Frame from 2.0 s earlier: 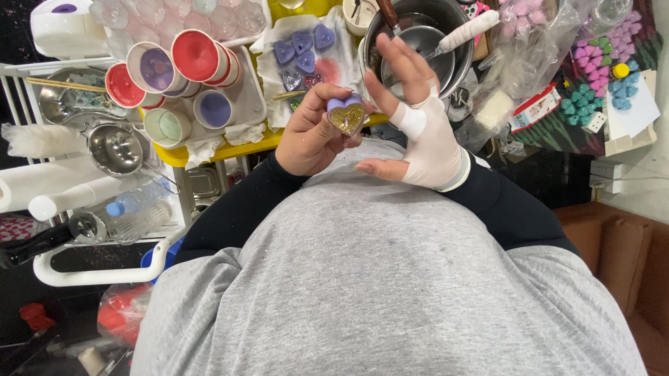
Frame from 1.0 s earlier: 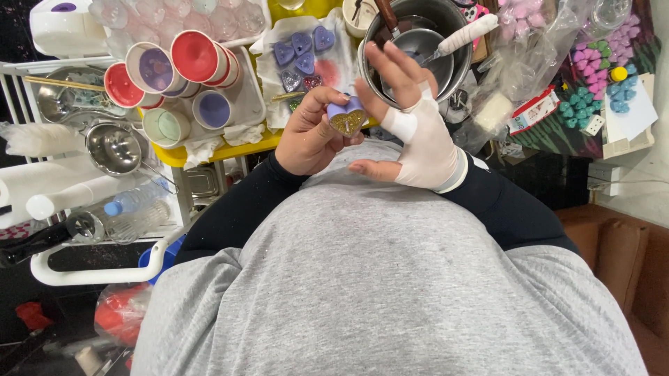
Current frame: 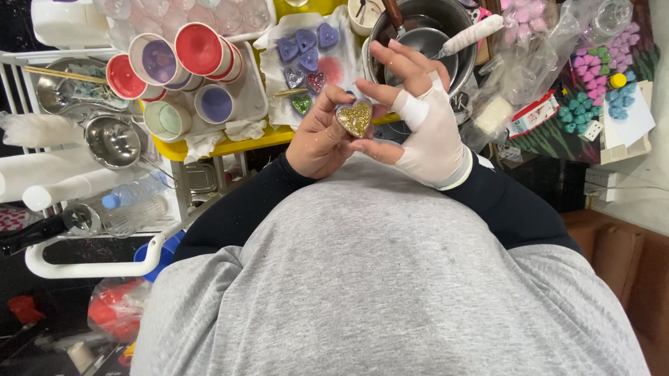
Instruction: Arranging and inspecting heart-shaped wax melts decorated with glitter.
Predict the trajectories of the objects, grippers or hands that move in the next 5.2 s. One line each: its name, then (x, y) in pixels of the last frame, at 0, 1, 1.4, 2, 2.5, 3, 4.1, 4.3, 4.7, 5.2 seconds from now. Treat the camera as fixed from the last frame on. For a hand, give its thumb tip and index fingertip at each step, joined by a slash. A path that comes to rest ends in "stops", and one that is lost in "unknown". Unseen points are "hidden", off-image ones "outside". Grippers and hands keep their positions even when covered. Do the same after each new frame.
purple heart wax melt with gold glitter: (353, 118) (353, 102) (349, 101) (346, 101) (345, 102) (344, 104) stops
left hand: (339, 120)/(350, 101) (337, 117)/(344, 79) (335, 113)/(340, 80) (332, 114)/(334, 87) (331, 117)/(332, 82) (331, 117)/(334, 81) (344, 128)/(337, 96) stops
right hand: (355, 149)/(358, 85) (361, 160)/(374, 72) (354, 163)/(359, 83) (352, 161)/(354, 81) (352, 157)/(374, 70) (348, 165)/(353, 79) (359, 154)/(360, 87) (357, 157)/(357, 88) (357, 155)/(363, 76) (352, 164)/(352, 82)

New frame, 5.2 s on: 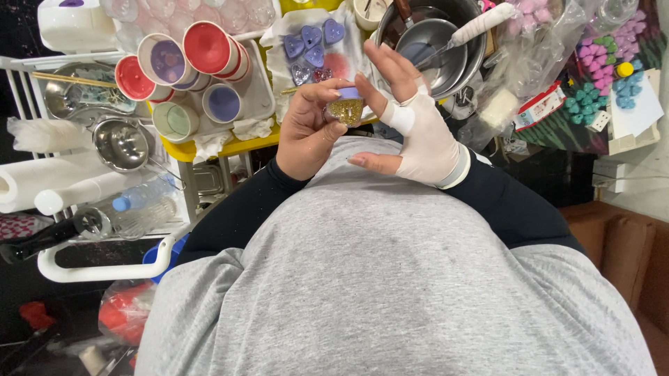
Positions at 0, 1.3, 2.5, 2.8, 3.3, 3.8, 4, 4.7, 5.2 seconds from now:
purple heart wax melt with gold glitter: (346, 107) (349, 111) (341, 113) (342, 115) (338, 113) (343, 111) (349, 130) (366, 127) (349, 126)
left hand: (343, 127)/(334, 98) (349, 129)/(334, 109) (351, 124)/(336, 92) (347, 119)/(333, 99) (348, 121)/(326, 96) (354, 132)/(347, 85) (345, 152)/(360, 105) (338, 117)/(387, 110) (317, 96)/(360, 115)
right hand: (352, 164)/(350, 80) (353, 163)/(357, 82) (357, 166)/(364, 83) (356, 178)/(347, 96) (353, 176)/(362, 82) (365, 162)/(392, 64) (369, 159)/(365, 91) (355, 149)/(384, 95) (354, 162)/(350, 100)

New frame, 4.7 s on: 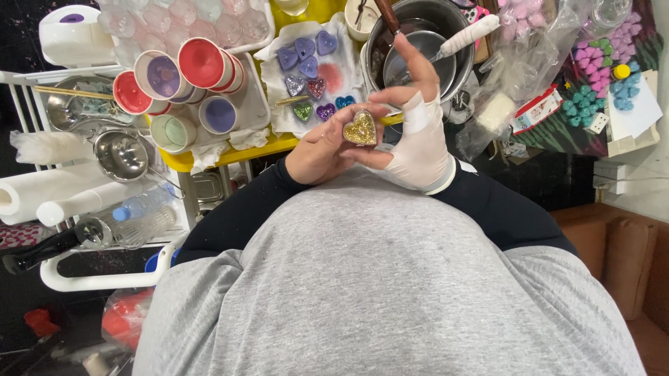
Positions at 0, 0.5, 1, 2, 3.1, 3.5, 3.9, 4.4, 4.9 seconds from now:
purple heart wax melt with gold glitter: (360, 128) (344, 128) (344, 130) (335, 134) (330, 140) (337, 124) (343, 122) (348, 118) (351, 117)
left hand: (332, 119)/(381, 111) (311, 100)/(355, 117) (314, 100)/(359, 120) (307, 98)/(346, 125) (304, 105)/(342, 140) (303, 107)/(346, 107) (318, 107)/(354, 101) (323, 111)/(350, 95) (325, 114)/(350, 94)
right hand: (350, 151)/(376, 96) (348, 164)/(343, 103) (345, 168)/(344, 90) (343, 184)/(326, 105) (343, 183)/(328, 94) (346, 168)/(342, 79) (346, 153)/(354, 68) (344, 157)/(341, 85) (344, 160)/(350, 74)

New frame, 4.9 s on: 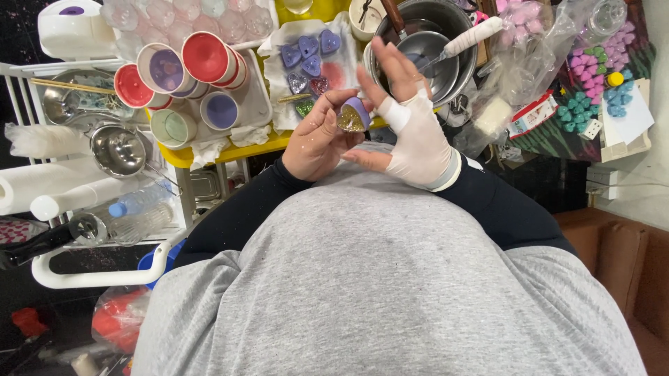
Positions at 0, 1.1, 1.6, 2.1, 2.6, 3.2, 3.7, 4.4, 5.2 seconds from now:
purple heart wax melt with gold glitter: (353, 115) (339, 121) (338, 121) (341, 118) (340, 118) (347, 122) (366, 104) (367, 97) (364, 87)
left hand: (328, 111)/(353, 93) (309, 100)/(350, 105) (309, 96)/(353, 111) (312, 100)/(352, 99) (310, 99)/(353, 101) (319, 104)/(358, 106) (327, 98)/(355, 93) (361, 113)/(368, 85) (359, 107)/(364, 74)
right hand: (346, 157)/(355, 71) (345, 164)/(342, 87) (343, 166)/(344, 79) (342, 162)/(342, 81) (343, 162)/(340, 83) (349, 152)/(346, 88) (365, 128)/(370, 74) (361, 117)/(368, 76) (374, 90)/(364, 73)

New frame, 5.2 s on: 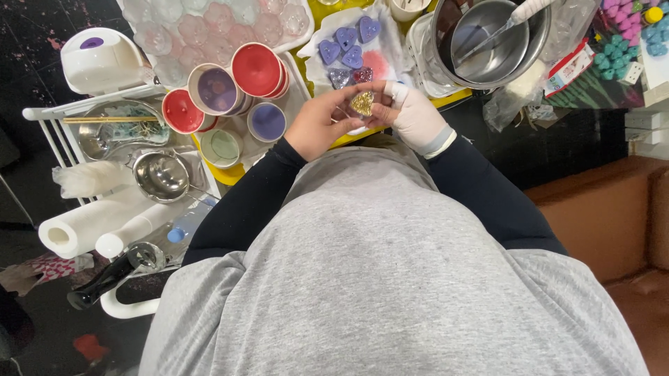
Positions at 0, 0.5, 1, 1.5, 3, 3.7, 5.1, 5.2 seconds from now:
purple heart wax melt with gold glitter: (362, 103) (370, 61) (367, 44) (362, 44) (355, 65) (348, 57) (341, 38) (344, 37)
purple heart wax melt: (329, 51) (329, 51) hidden hidden (344, 72) (338, 64) (329, 50) (333, 49)
left hand: (359, 125)/(361, 89) (357, 89)/(340, 52) (365, 75)/(365, 23) (362, 55)/(367, 31) (355, 76)/(355, 54) (348, 68)/(346, 45) (342, 50)/(332, 27) (346, 50)/(338, 25)
right hand: (372, 107)/(360, 89) (373, 69)/(372, 48) (367, 53)/(371, 30) (369, 51)/(379, 22) (368, 80)/(359, 53) (365, 70)/(357, 39) (362, 59)/(353, 23) (361, 63)/(349, 29)

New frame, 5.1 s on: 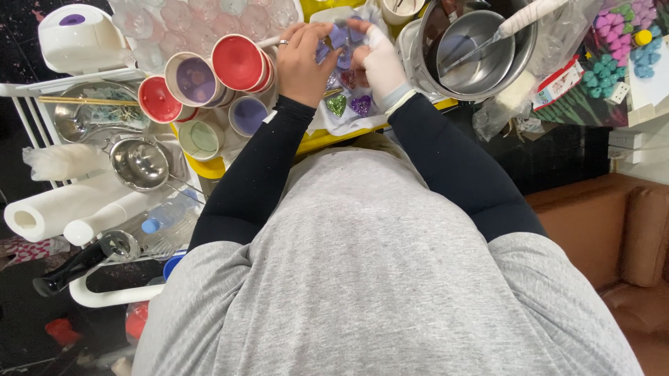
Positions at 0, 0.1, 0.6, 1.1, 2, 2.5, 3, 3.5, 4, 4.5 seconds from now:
purple heart wax melt with gold glitter: (337, 38) (339, 37) (339, 40) (361, 33) (373, 21) (366, 28) (347, 37) (339, 44) (339, 47) (331, 50)
purple heart wax melt: (322, 50) (326, 49) (323, 53) (345, 44) (359, 29) (353, 37) (332, 46) (323, 55) (325, 57) (316, 62)
left hand: (336, 50)/(327, 27) (340, 51)/(334, 25) (339, 55)/(333, 32) (359, 48)/(356, 23) (375, 33)/(369, 9) (370, 46)/(368, 0) (350, 52)/(333, 10) (344, 61)/(322, 27) (346, 62)/(320, 28) (337, 63)/(309, 34)
right hand: (356, 60)/(349, 23) (356, 65)/(345, 29) (355, 69)/(343, 34) (369, 62)/(374, 22) (378, 48)/(384, 9) (371, 64)/(378, 21) (357, 69)/(355, 27) (357, 68)/(358, 26) (354, 77)/(347, 40) (348, 81)/(336, 39)

